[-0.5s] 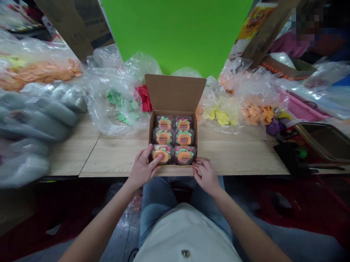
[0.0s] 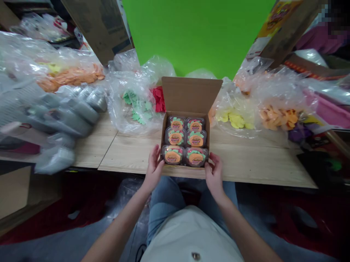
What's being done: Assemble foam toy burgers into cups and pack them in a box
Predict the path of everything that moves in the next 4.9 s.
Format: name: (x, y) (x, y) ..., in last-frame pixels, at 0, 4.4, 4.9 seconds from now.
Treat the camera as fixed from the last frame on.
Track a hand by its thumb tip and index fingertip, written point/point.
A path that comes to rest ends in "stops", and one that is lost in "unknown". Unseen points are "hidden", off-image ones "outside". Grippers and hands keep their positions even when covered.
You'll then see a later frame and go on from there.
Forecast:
yellow cardboard toy burger box: (186, 135) (222, 151) (222, 151)

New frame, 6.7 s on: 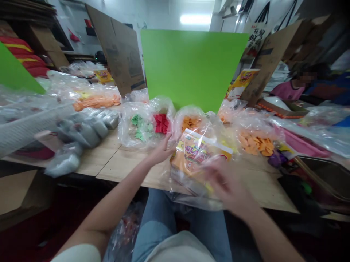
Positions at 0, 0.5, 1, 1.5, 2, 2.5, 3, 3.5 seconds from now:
clear plastic wrapping bag: (196, 169) (94, 242) (87, 239) (114, 229) (128, 232) (148, 225) (189, 203) (191, 183)
left hand: (175, 149)/(172, 136) (116, 183)/(140, 173) (140, 176)/(147, 170) (130, 170)/(143, 154) (139, 186)/(146, 195) (141, 191)/(137, 200) (175, 167)/(176, 169) (189, 152)/(194, 148)
right hand: (206, 179)/(200, 174) (129, 204)/(125, 194) (147, 181)/(148, 178) (155, 200)/(155, 202) (163, 197)/(165, 199) (199, 212)/(201, 220) (220, 196)/(216, 192) (209, 159)/(207, 163)

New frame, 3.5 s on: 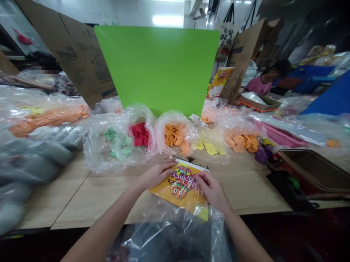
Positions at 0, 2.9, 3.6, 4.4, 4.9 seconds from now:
yellow cardboard toy burger box: (182, 188) (179, 226) (179, 226) (174, 225) (179, 240)
clear plastic wrapping bag: (178, 222) (179, 210) (177, 208) (176, 211) (179, 223)
left hand: (174, 172)/(179, 165) (134, 205)/(135, 194) (152, 172)/(151, 175) (139, 205)/(142, 193) outside
right hand: (198, 178)/(196, 181) (198, 181)/(200, 169) unknown

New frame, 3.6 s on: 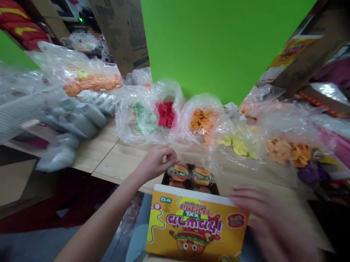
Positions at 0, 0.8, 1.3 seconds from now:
yellow cardboard toy burger box: (194, 217) (190, 216) (190, 226)
clear plastic wrapping bag: (194, 200) (191, 200) (190, 209)
left hand: (177, 159)/(174, 161) (159, 186)/(163, 176) (142, 248)/(151, 244)

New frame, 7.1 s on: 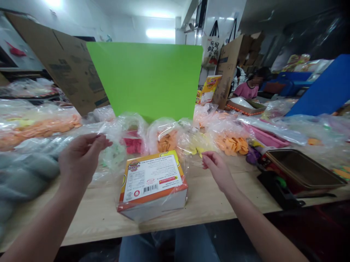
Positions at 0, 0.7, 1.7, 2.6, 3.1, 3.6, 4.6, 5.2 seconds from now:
clear plastic wrapping bag: (155, 172) (147, 169) (127, 183) (128, 187) (135, 183) (145, 178) (141, 176) (145, 176)
left hand: (105, 139)/(103, 137) (85, 139)/(69, 129) (96, 137)/(102, 137) (95, 144)/(104, 141) (72, 137)/(77, 140) (76, 134)/(78, 140) (61, 176)/(62, 178) (55, 182)/(58, 184)
right hand: (203, 157)/(202, 153) (192, 135)/(193, 138) (104, 143)/(98, 141) (96, 136)/(100, 139) unknown

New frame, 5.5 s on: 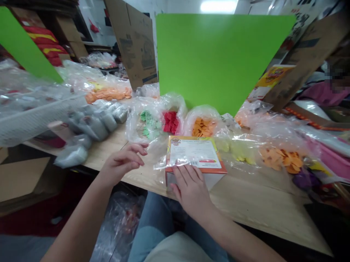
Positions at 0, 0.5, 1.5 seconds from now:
clear plastic wrapping bag: (194, 155) (189, 162) (192, 162)
left hand: (138, 161)/(139, 162) (146, 188)/(148, 190) (140, 190)/(146, 184)
right hand: (171, 186)/(171, 168) (176, 188)/(173, 173) (252, 168)/(252, 179)

